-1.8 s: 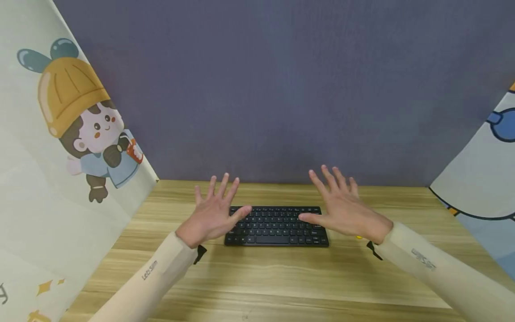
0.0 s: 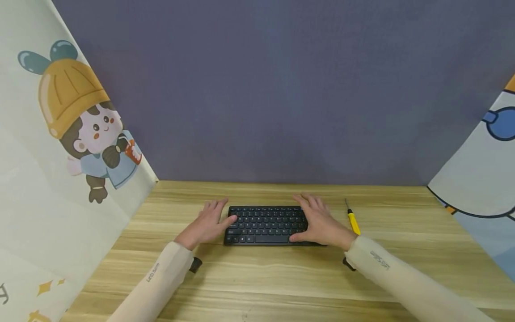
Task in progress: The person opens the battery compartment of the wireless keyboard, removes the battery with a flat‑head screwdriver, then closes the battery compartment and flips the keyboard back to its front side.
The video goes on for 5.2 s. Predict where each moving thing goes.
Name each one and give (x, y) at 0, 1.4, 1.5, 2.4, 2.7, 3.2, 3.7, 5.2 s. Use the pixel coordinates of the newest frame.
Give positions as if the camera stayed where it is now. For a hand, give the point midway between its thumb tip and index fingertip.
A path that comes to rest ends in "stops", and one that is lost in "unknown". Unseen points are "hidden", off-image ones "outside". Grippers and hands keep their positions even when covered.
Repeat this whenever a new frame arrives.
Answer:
black wireless keyboard: (276, 226) (278, 225) (278, 225) (275, 210) (270, 205) (265, 204) (257, 212) (277, 200)
left hand: (233, 208) (239, 211) (239, 210) (238, 189) (231, 174) (231, 169) (237, 177) (264, 171)

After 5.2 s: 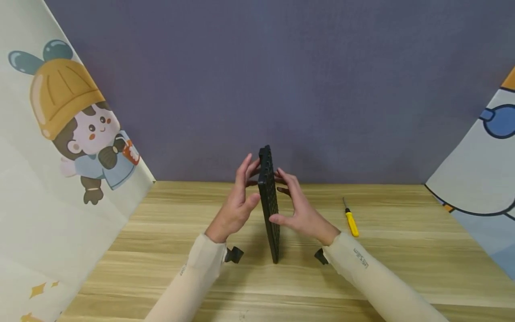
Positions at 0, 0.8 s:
black wireless keyboard: (270, 202) (261, 215)
left hand: (256, 172) (254, 191)

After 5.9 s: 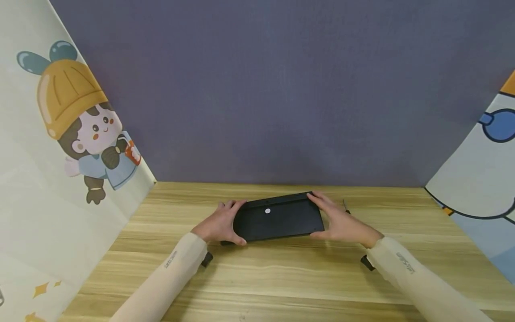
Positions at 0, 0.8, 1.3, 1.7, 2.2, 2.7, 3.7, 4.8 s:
left hand: (249, 223) (251, 224) (250, 226) (245, 225) (235, 227) stops
right hand: (312, 216) (311, 225) (310, 231) (320, 217) (351, 221) (339, 211) (296, 210) (298, 210)

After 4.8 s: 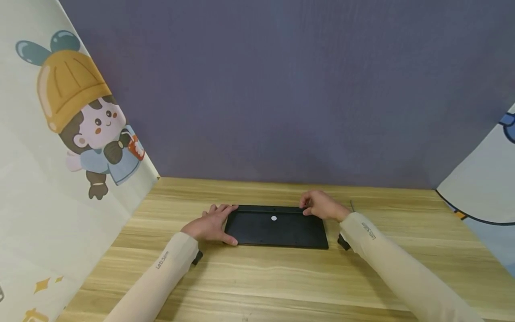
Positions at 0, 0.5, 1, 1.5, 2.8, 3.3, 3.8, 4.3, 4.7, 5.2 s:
small black battery cover: (304, 210) (307, 199) (323, 206) (324, 211) (329, 200) stops
yellow-handled screwdriver: (352, 207) hidden hidden hidden (366, 218) (369, 216) (371, 203) (366, 196) (350, 191) (332, 198)
right hand: (305, 213) (310, 201) (325, 204) (330, 206) (372, 227) (379, 224) (385, 204) (378, 193) (364, 190) (341, 191)

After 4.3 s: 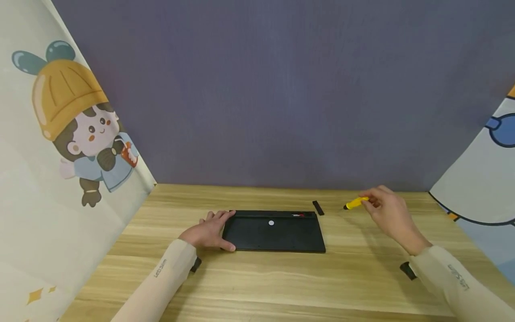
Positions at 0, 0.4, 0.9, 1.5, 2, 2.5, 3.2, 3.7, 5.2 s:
yellow-handled screwdriver: (352, 204) (338, 198) (311, 210) (313, 198) (316, 197) (314, 190) (326, 191) (338, 188) (342, 213)
right hand: (365, 201) (351, 198) (329, 199) (323, 195) (325, 194) (321, 191) (336, 189) (349, 189) (349, 227)

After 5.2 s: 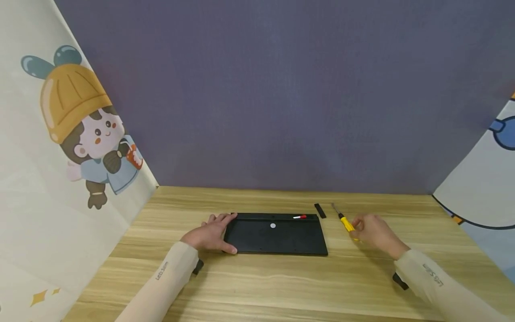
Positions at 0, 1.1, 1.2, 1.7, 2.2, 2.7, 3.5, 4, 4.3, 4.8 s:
right hand: (355, 234) (348, 226) (344, 225) (323, 228) (317, 229) stops

